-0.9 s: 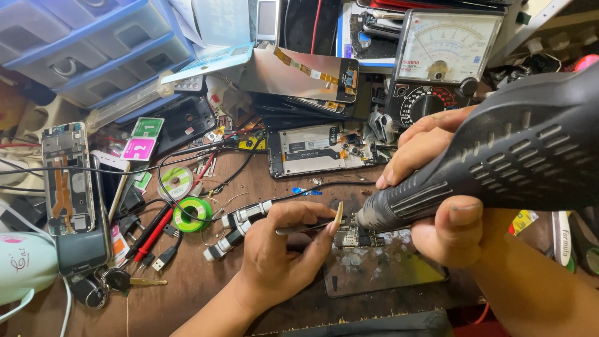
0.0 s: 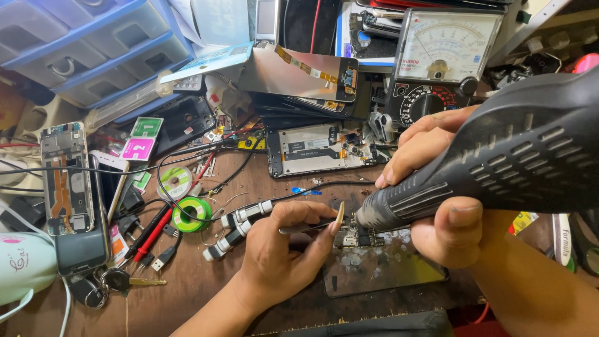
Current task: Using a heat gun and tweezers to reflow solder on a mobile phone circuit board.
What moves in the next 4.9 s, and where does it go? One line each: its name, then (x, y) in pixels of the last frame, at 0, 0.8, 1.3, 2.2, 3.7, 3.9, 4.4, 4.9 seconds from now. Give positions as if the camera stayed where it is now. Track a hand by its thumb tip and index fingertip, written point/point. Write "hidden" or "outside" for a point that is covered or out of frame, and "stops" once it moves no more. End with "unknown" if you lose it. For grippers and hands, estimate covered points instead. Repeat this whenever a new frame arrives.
metal tweezers: (313, 227) (314, 226) (313, 226) (300, 226) (308, 225) stops
right hand: (451, 202)/(403, 178) (451, 199)/(402, 178) (450, 199)/(400, 180) (451, 199)/(399, 183) (448, 203)/(391, 187) (446, 200)/(391, 188) (444, 198)/(395, 186) (446, 198)/(396, 185)

